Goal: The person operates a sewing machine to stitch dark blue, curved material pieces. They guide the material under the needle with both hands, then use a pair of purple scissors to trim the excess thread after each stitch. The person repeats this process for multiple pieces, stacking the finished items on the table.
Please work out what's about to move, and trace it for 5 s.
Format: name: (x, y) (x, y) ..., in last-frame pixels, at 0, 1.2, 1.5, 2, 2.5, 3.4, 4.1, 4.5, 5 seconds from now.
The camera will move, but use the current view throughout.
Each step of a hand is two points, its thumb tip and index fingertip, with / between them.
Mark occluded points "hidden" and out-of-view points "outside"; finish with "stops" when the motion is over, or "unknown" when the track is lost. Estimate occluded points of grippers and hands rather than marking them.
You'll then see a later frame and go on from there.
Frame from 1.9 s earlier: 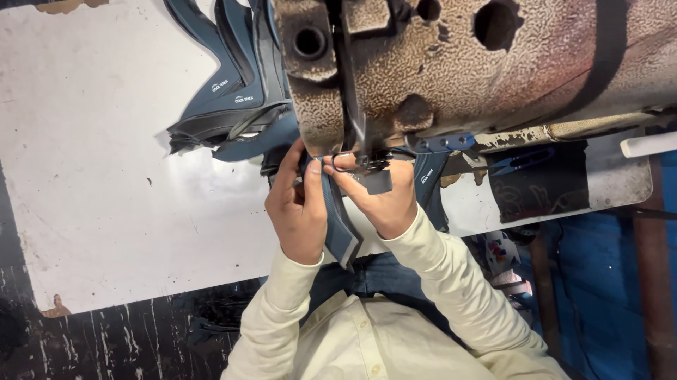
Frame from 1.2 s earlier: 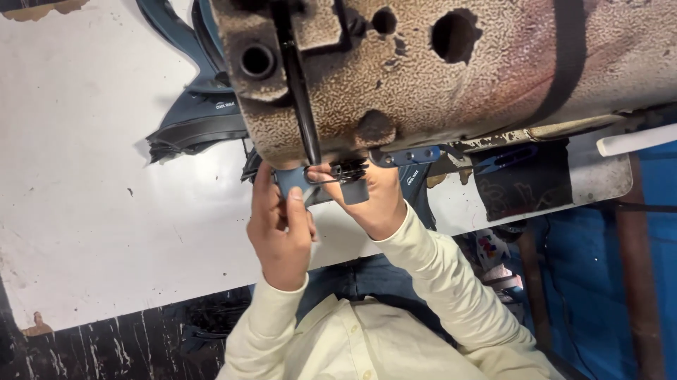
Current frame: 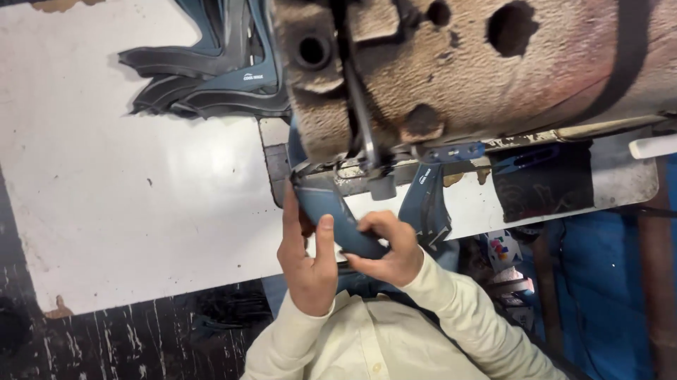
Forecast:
dark blue curved shoe panel: (330, 214) (329, 202) (324, 196) (312, 181) (277, 149) (273, 107) (272, 115) (274, 148) (279, 131)
white sewing machine lever: (654, 147) (654, 147) (654, 147) (654, 147) (654, 147) (654, 147) (632, 150) (645, 147) (645, 147)
left hand: (318, 217)/(291, 183) (336, 228)/(302, 186) (323, 220)/(297, 178) (302, 176)/(285, 133) (306, 131)/(283, 84) (314, 148)/(314, 130) (311, 153)/(307, 132) (305, 148)/(313, 123) (306, 150)/(299, 143)
right hand: (359, 249)/(374, 219) (337, 170)/(334, 163) (336, 171)/(332, 162) (336, 169)/(333, 161) (333, 167)/(336, 158) (473, 168)/(478, 147) (637, 179)/(654, 150) (636, 185)/(671, 149) (411, 198)/(414, 175)

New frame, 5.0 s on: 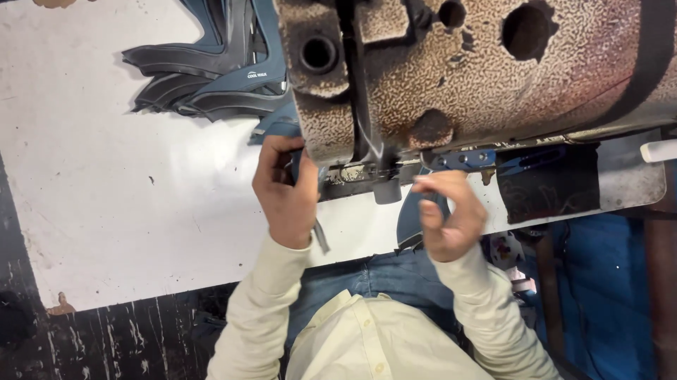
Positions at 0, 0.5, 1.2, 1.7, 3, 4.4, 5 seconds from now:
dark blue curved shoe panel: (288, 132) (327, 195) (320, 186) (320, 173) hidden hidden hidden
dark blue curved shoe panel: (410, 214) (410, 214) (410, 214) (410, 214) (323, 224) (319, 198) (290, 148)
left hand: (314, 151)/(307, 144) (317, 172)/(309, 150) (331, 215)/(297, 177) (313, 166)/(300, 132) (322, 210)/(308, 173) (311, 202)/(291, 162) (308, 135)/(288, 88)
right hand: (422, 201)/(424, 177) (338, 177)/(338, 163) (341, 175)/(339, 166) (348, 172)/(348, 160) (343, 194)/(342, 175) (338, 175)/(338, 170) (337, 171)/(338, 164)

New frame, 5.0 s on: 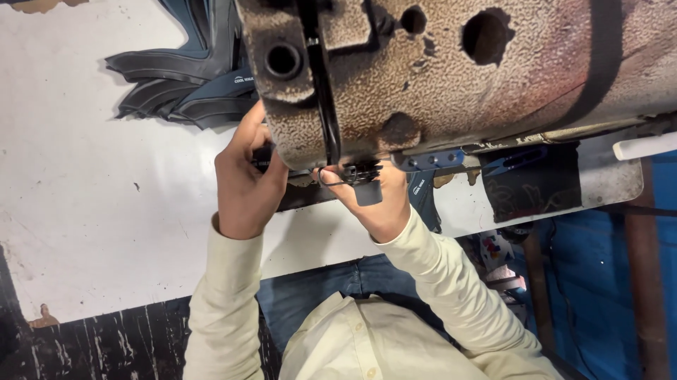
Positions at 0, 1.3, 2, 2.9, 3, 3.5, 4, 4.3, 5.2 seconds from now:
dark blue curved shoe panel: (267, 156) (252, 112) (268, 152) (314, 195) (317, 195) (308, 190) (296, 180) (274, 171) hidden
dark blue curved shoe panel: (421, 192) (421, 192) (421, 192) (421, 192) (421, 192) (421, 192) (421, 192) (421, 192) (338, 232)
white sewing machine lever: (641, 148) (621, 147) (640, 149) stops
left hand: (294, 140)/(272, 93) (298, 158)/(295, 134) (305, 143)/(307, 115) (299, 167)/(293, 144) (301, 172)/(293, 149) (321, 219)/(283, 178) (299, 197)/(273, 162) (291, 171)/(274, 130) (324, 227)/(319, 212)
right hand: (324, 175)/(325, 168) (628, 175)/(642, 143) (466, 185)/(482, 182) (320, 179)/(324, 168) (321, 178)/(327, 168) (327, 177)/(327, 169) (326, 177)/(324, 168) (327, 175)/(329, 164) (349, 252)/(365, 217)

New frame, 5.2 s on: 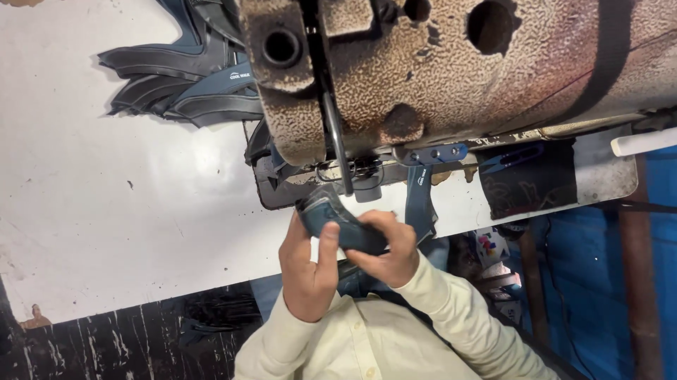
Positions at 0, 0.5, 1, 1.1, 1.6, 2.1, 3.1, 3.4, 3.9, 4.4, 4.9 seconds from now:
dark blue curved shoe panel: (341, 226) (316, 218) (321, 214) (320, 214) (322, 218) (319, 206) (309, 182) (269, 158) (263, 145) (250, 73) (246, 103)
left hand: (326, 222)/(321, 207) (307, 192)/(284, 156) (307, 178)/(287, 141) (306, 182)/(287, 144) (304, 172)/(288, 138) (322, 229)/(289, 186) (290, 173)/(272, 129) (290, 145)/(271, 97) (291, 128)/(265, 81) (292, 141)/(290, 112) (296, 148)/(290, 128)
right hand: (350, 247)/(366, 212) (330, 186)/(332, 169) (329, 175)/(331, 164) (329, 177)/(330, 166) (330, 172)/(327, 159) (328, 173)/(326, 161) (326, 173)/(325, 161) (324, 171)/(326, 162) (332, 169)/(333, 164) (359, 164)/(358, 154) (649, 194)/(664, 158)

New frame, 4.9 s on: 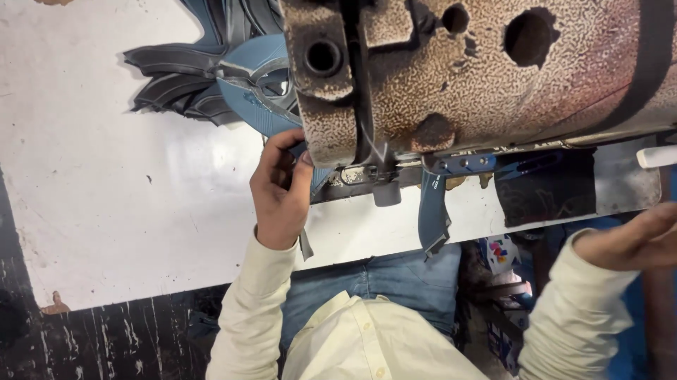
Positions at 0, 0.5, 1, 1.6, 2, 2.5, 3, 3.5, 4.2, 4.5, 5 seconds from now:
dark blue curved shoe panel: (270, 114) (265, 119) (282, 108) (284, 139) (311, 198) (318, 190) (318, 185) (268, 126) (258, 98) stops
dark blue curved shoe panel: (432, 206) (432, 206) (432, 206) (432, 206) (432, 206) (432, 206) (432, 206) (432, 206) (433, 207) (344, 229) (329, 222)
white sewing machine lever: (658, 156) (627, 165) (655, 158) stops
left hand: (310, 155)/(305, 135) (309, 154)/(307, 133) (310, 155)/(318, 117) (312, 153)/(307, 148) (311, 179)/(303, 157) (331, 217)/(297, 181) (318, 206)/(289, 165) (305, 156)/(301, 127) (272, 180)/(275, 170) (323, 222)/(307, 188) (307, 187)/(299, 155)
right hand: (662, 209)/(676, 173) (640, 197)/(652, 165) (645, 198)/outside (393, 197)/(391, 184) (332, 179)/(332, 164) (337, 179)/(339, 166) (339, 177)/(338, 167) (361, 176)/(364, 157) (412, 220)/(435, 196) (360, 235)/(363, 206) (337, 186)/(337, 175)

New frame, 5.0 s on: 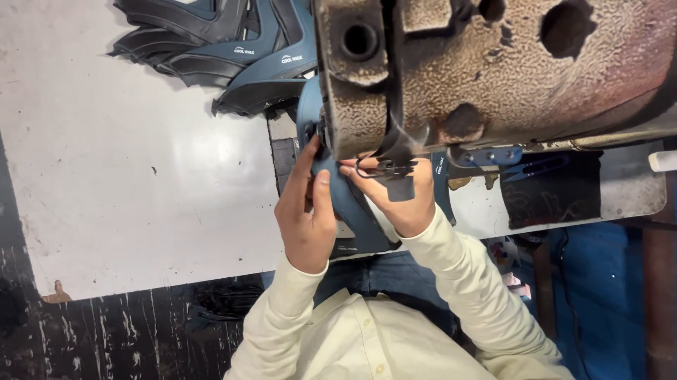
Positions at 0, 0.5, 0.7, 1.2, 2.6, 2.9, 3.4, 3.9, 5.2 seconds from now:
dark blue curved shoe panel: (347, 205) (349, 200) (347, 200) (339, 189) (285, 84) (273, 85) (274, 97) (293, 143) (337, 188)
left hand: (320, 173)/(313, 140) (349, 224)/(315, 180) (349, 231)/(319, 187) (334, 213)/(315, 170) (325, 148)/(325, 124) (319, 146)/(317, 122) (321, 151)/(321, 124) (323, 148)/(335, 120) (324, 164)/(314, 136)
right hand: (350, 174)/(350, 163) (352, 169)/(352, 161) (352, 168)/(352, 161) (354, 169)/(354, 163) (423, 161)/(427, 148) (665, 203)/(667, 171) (656, 191)/(673, 172) (661, 195)/outside (346, 169)/(347, 156)

